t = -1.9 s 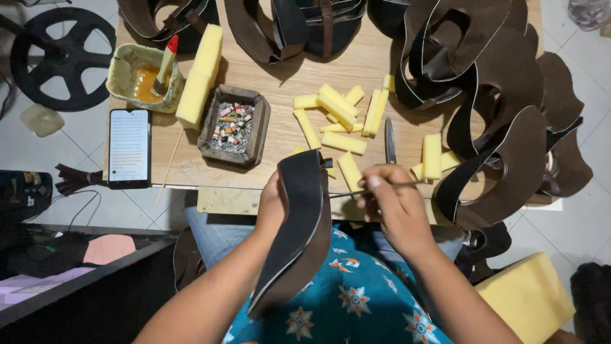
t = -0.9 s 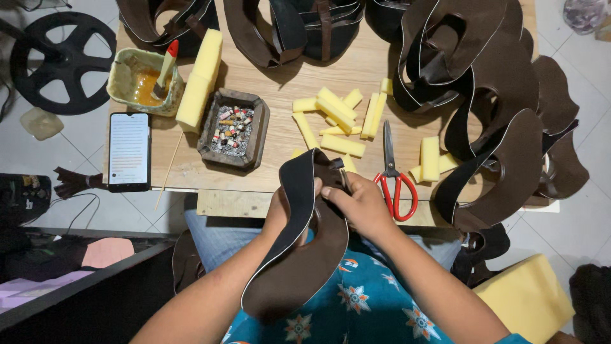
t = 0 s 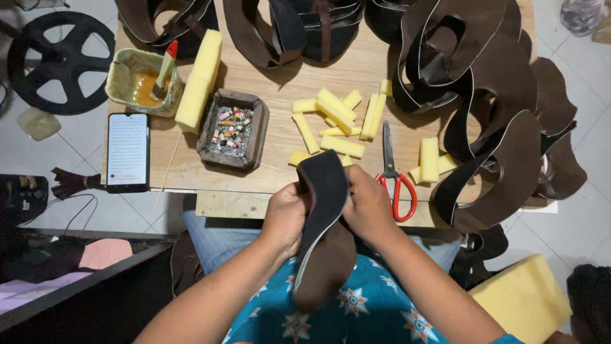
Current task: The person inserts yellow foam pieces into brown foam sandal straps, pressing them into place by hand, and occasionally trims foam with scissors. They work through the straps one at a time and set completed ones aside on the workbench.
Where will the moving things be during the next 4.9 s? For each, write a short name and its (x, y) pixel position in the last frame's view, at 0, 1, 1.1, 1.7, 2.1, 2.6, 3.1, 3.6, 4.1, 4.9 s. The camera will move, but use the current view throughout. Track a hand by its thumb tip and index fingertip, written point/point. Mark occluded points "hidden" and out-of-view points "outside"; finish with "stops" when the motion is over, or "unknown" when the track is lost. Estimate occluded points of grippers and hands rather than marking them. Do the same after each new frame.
brown and black sandal strap: (323, 227) (311, 241) (318, 240) (313, 248) (306, 245) (305, 242) (306, 242) (273, 220) (307, 241) (297, 248)
thin metal rod tool: hidden (360, 186) (360, 185) (362, 179) (349, 191) (344, 195) (345, 195) (350, 192) (352, 191) (348, 196)
left hand: (314, 193)/(319, 188) (313, 192)/(314, 177) (307, 190)/(313, 179) (320, 198)/(315, 189) (310, 191)/(307, 189) (310, 198)/(314, 197) (315, 194)/(320, 193) (314, 196)/(317, 186) (326, 196)/(328, 192) (323, 198)/(334, 192)
right hand: (334, 188)/(339, 177) (333, 196)/(341, 190) (334, 195)/(342, 189) (330, 200)/(340, 186) (322, 204)/(341, 190) (326, 202)/(337, 196) (330, 197)/(342, 187) (334, 196)/(341, 182) (338, 194)/(346, 183) (334, 204)/(345, 188)

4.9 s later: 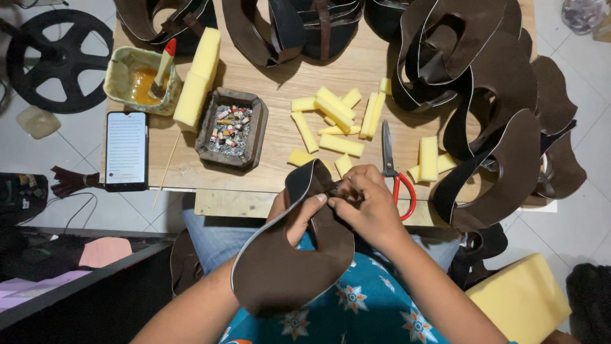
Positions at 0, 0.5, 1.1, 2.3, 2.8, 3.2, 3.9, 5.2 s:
brown and black sandal strap: (296, 247) (304, 242) (300, 247) (244, 203) (240, 200) (236, 199) (238, 213) (261, 239)
thin metal rod tool: (347, 195) (346, 201) (348, 195) (371, 212) (365, 214) (360, 218) (368, 219) (381, 205)
left hand: (322, 197)/(333, 191) (319, 186)/(322, 176) (319, 196)/(320, 185) (314, 191)/(325, 183) (315, 188)/(325, 181) (309, 180)/(317, 173) (314, 186)/(320, 176) (309, 181)/(313, 179)
right hand: (333, 203)/(344, 187) (335, 209)/(337, 197) (335, 201)/(343, 192) (368, 215)/(368, 207) (364, 217)/(359, 209) (362, 228)/(357, 215) (367, 223)/(358, 213) (388, 201)/(375, 203)

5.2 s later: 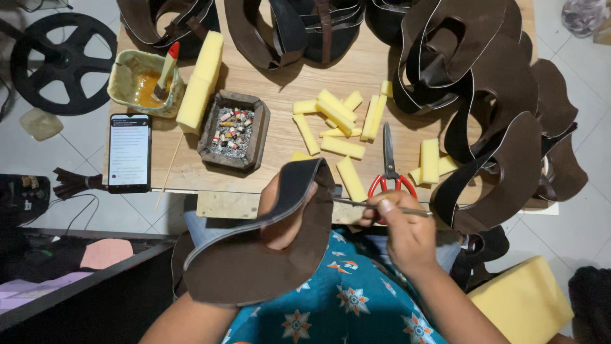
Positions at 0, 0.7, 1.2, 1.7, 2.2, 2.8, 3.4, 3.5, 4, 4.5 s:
brown and black sandal strap: (263, 241) (274, 239) (304, 239) (299, 246) (314, 247) (333, 246) (292, 246) (297, 246) (312, 243) (307, 232)
thin metal rod tool: (382, 207) (364, 188) (358, 190) (349, 201) (355, 197) (358, 195) (346, 207) (347, 206) (363, 195) (351, 208)
left hand: (311, 183)/(315, 181) (326, 195)/(336, 190) (322, 198)/(324, 184) (319, 200)/(313, 183) (322, 204)/(319, 189) (324, 202)/(322, 185) (317, 195)/(319, 186) (317, 196)/(320, 186) (327, 204)/(328, 191) (327, 204)/(331, 201)
right hand: (389, 203)/(376, 205) (338, 196)/(345, 191) (345, 192)/(344, 191) (327, 207)/(339, 200) (333, 202)/(348, 182) (338, 204)/(347, 184) (331, 214)/(337, 206) (330, 215)/(337, 206) (343, 203)/(345, 187) (337, 214)/(343, 206)

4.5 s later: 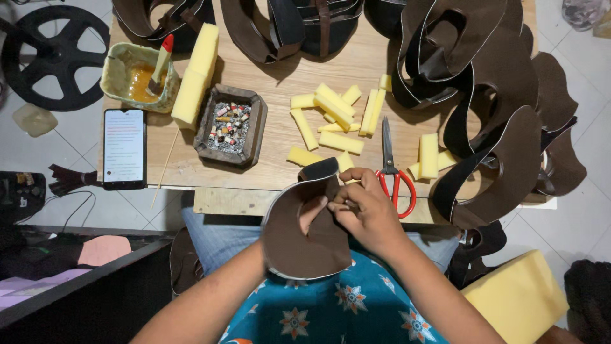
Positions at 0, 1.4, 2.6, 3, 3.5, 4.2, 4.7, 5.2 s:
brown and black sandal strap: (305, 227) (356, 130) (293, 255) (316, 268) (316, 269) (310, 261) (289, 230) (361, 183)
left hand: (326, 200)/(329, 196) (319, 169)/(318, 164) (321, 196)/(327, 173) (316, 198)/(316, 185) (316, 192)/(306, 185) (310, 189)/(309, 178) (313, 186)/(320, 172) (323, 171)/(317, 147)
right hand: (336, 210)/(341, 202) (340, 161)/(339, 161) (339, 187)/(335, 180) (325, 195)/(330, 187) (328, 208)/(333, 207) (324, 202)/(330, 190) (335, 180)/(338, 175) (335, 189)/(335, 172)

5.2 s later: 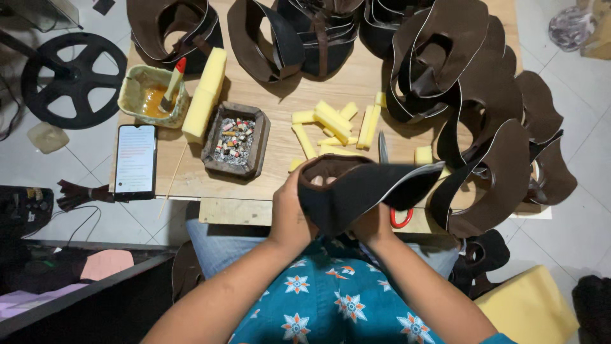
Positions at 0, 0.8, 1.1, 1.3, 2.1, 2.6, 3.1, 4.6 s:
brown and black sandal strap: (358, 191) (329, 120) outside outside outside stops
brown and black sandal strap: (265, 41) (265, 41) (265, 41) (265, 41) (277, 43) (265, 39) (320, 120) (317, 89)
thin metal rod tool: hidden (361, 185) (363, 181) (361, 182) (357, 188) (355, 197) (382, 157) (412, 232)
left hand: (322, 182)/(317, 159) (297, 165)/(292, 144) (256, 74)/(244, 65) (231, 8)/(224, 14) (258, 23)/(255, 27) (288, 53)/(281, 35) (347, 166)/(354, 140) (299, 172)/(282, 136)
right hand: (335, 199)/(335, 183) (339, 195)/(349, 176) (341, 184)/(346, 175) (341, 185)/(346, 177) (338, 190)/(343, 180) (338, 195)/(342, 186) (354, 171)/(376, 151) (389, 208)/(386, 198)

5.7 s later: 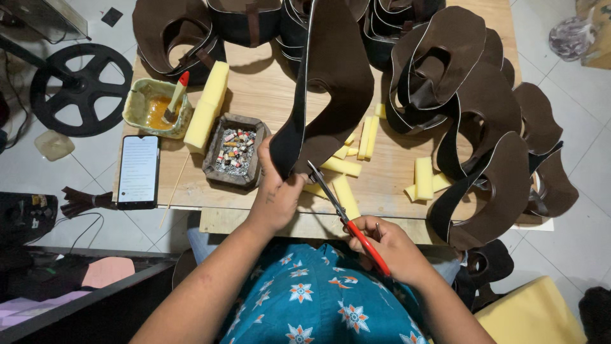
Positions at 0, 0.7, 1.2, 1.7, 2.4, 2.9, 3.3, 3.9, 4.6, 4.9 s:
brown and black sandal strap: (323, 91) (316, 91) (294, 115) (341, 188) (266, 242) (273, 224) (268, 217) (267, 210) (272, 217) (275, 210)
thin metal rod tool: (376, 231) (377, 231) (399, 204) (373, 200) (365, 202) (362, 183) (375, 152) (391, 172) stops
red-handled scissors: (346, 218) (344, 217) (387, 187) (382, 185) stops
yellow foam strip: (347, 196) (347, 196) (347, 196) (347, 196) (347, 196) (347, 196) (347, 196) (341, 185) (300, 187) (302, 184)
left hand: (300, 174)/(280, 137) (294, 175)/(276, 139) (311, 193)/(282, 157) (341, 224)/(307, 182) (331, 230)/(330, 201) (319, 206)/(317, 202) (303, 199)/(298, 184) (301, 197)/(300, 186) (308, 189)/(303, 175) (305, 198)/(298, 179)
right hand: (351, 243)/(348, 235) (352, 243)/(349, 237) (377, 207)/(403, 201) (364, 206)/(365, 199) (342, 207)/(341, 199) (342, 190)/(346, 181) (371, 163)/(377, 143) (342, 190)/(353, 188) (310, 191)/(318, 190) (310, 192)/(320, 191)

